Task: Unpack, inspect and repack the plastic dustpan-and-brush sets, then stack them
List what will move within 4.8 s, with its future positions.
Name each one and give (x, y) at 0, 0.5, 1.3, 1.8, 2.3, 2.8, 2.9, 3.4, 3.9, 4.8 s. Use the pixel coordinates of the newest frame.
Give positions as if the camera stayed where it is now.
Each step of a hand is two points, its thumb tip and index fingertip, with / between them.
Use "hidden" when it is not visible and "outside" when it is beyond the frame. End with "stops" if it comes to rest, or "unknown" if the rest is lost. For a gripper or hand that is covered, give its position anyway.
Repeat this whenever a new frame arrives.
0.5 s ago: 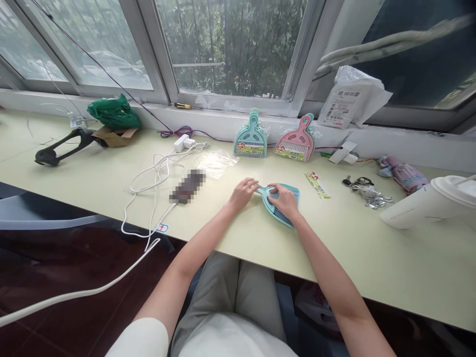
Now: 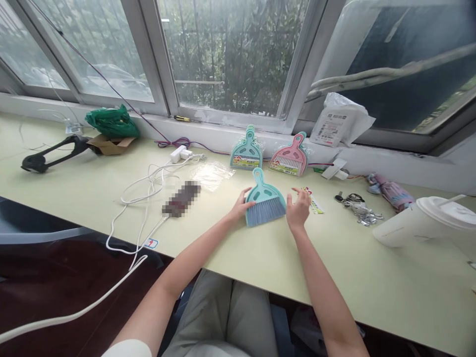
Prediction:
light blue plastic dustpan: (263, 198) (246, 186) (251, 190) (254, 192) (254, 190) (257, 192) (257, 192) (253, 196) stops
small light blue brush: (263, 201) (245, 188) (250, 191) (254, 193) (254, 191) (256, 192) (256, 192) (252, 197) stops
colorful paper label: (314, 204) (281, 207) (267, 199) (259, 205) (258, 201) (261, 200) (262, 201) (255, 204) stops
black smartphone: (182, 199) (182, 199) (182, 199) (182, 199) (182, 199) (182, 199) (182, 198) (178, 223) (175, 243) (175, 244)
left hand: (257, 202)/(252, 189) (239, 190)/(233, 181) unknown
right hand: (291, 197)/(294, 189) (293, 206)/(286, 203) (272, 200)/(272, 191) (251, 208)/(260, 195) (265, 200)/(280, 191) (264, 204)/(269, 199) (264, 204)/(268, 199) (262, 207)/(265, 200) stops

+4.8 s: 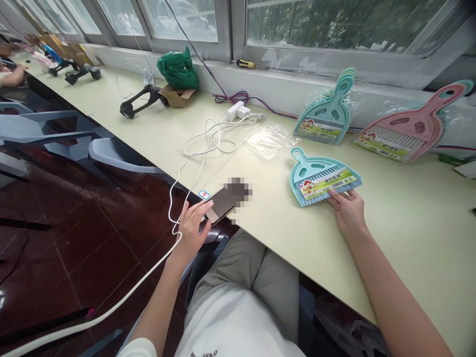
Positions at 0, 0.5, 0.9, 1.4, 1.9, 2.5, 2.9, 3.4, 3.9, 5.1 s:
left hand: (209, 220)/(214, 204) (218, 218)/(219, 199) (234, 206)/(234, 185) (214, 218)/(217, 204) (221, 212)/(218, 194) (230, 204)/(232, 187) (231, 201)/(235, 187) (232, 198)/(235, 185) (234, 195)/(241, 186) (231, 215)/(228, 193)

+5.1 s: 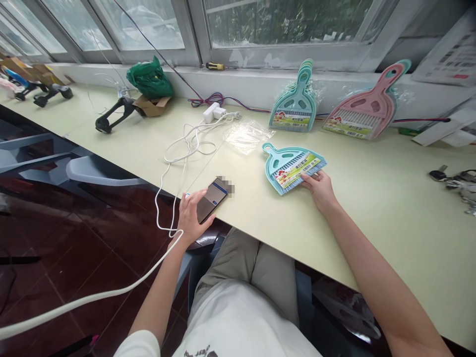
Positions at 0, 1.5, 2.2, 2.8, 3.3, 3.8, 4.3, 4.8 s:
light blue plastic dustpan: (292, 167) (318, 159) (301, 165) (303, 165) (306, 164) (310, 157) (320, 154) (329, 149)
small light blue brush: (291, 166) (317, 157) (300, 163) (303, 164) (305, 162) (310, 155) (321, 153) (330, 148)
colorful paper label: (298, 172) (323, 165) (310, 168) (314, 168) (316, 169) (320, 164) (329, 164) (333, 162)
clear plastic bag: (246, 137) (257, 150) (256, 145) (273, 147) (281, 137) (290, 133) (299, 129) (320, 132)
black smartphone: (210, 199) (196, 168) stops
left hand: (214, 213)/(208, 193) (248, 151)/(251, 146) (259, 154)/(270, 151) (282, 151)/(291, 144) (289, 152)/(299, 145) unknown
right hand: (301, 174)/(305, 169) (327, 167)/(333, 163) (319, 169)/(322, 164) (319, 170)/(322, 165) (322, 170)/(324, 164) (328, 168)/(331, 164) (335, 166)/(339, 163) (337, 165)/(342, 161)

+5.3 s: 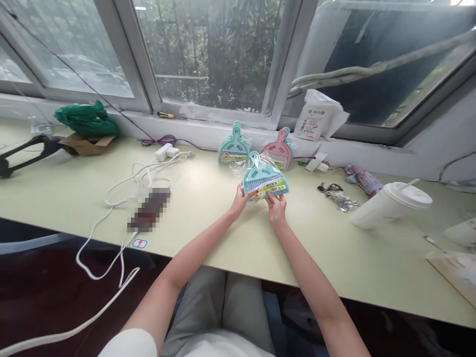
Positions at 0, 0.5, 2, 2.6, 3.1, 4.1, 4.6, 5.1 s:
light blue plastic dustpan: (263, 178) (257, 178) (249, 190) (265, 179) (268, 179) (268, 176) (242, 188) (257, 178)
small light blue brush: (262, 178) (257, 178) (249, 191) (265, 180) (268, 179) (268, 176) (242, 188) (257, 178)
colorful paper label: (268, 189) (264, 189) (259, 200) (271, 194) (269, 191) (269, 189) (248, 200) (258, 191)
clear plastic bag: (253, 170) (253, 168) (246, 174) (258, 172) (260, 173) (263, 172) (243, 186) (258, 176)
left hand: (256, 192)/(249, 184) (255, 195)/(242, 180) (224, 171)/(245, 170) (247, 180)/(245, 174) (255, 190)/(242, 176) (247, 179)/(252, 178) (249, 176)/(265, 178) unknown
right hand: (268, 193)/(274, 187) (264, 196)/(268, 190) (261, 195)/(260, 193) (271, 191)/(273, 188) (273, 191)/(275, 189) (270, 191)/(273, 187) (251, 202)/(250, 195) (262, 192)/(262, 188)

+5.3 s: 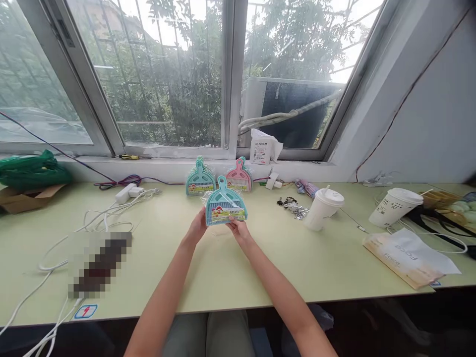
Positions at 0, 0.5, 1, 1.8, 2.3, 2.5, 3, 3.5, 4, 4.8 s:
light blue plastic dustpan: (225, 203) (224, 205) (210, 206) (222, 212) (231, 208) (234, 205) (240, 200) (237, 177) stops
small light blue brush: (225, 203) (224, 205) (210, 205) (222, 211) (231, 208) (234, 205) (240, 200) (237, 177) stops
colorful paper label: (227, 213) (228, 215) (214, 213) (225, 222) (233, 218) (236, 216) (239, 212) (237, 187) stops
clear plastic bag: (225, 202) (224, 205) (209, 208) (220, 215) (230, 210) (233, 207) (238, 202) (237, 178) stops
left hand: (203, 205)/(213, 205) (218, 215)/(218, 209) (206, 216)/(204, 209) (216, 224)/(214, 216) (228, 229)/(226, 215) (230, 233)/(229, 217) (222, 212)/(217, 201) (224, 189)/(224, 185) (226, 188)/(225, 179) (226, 205)/(222, 192)
right hand: (229, 217)/(231, 213) (229, 217)/(232, 215) (230, 221)/(229, 215) (237, 218)/(236, 214) (246, 216)/(248, 210) (247, 216)/(250, 211) (251, 212)/(256, 210) (249, 189)/(250, 187) (248, 186)/(253, 180) (248, 203)/(253, 191)

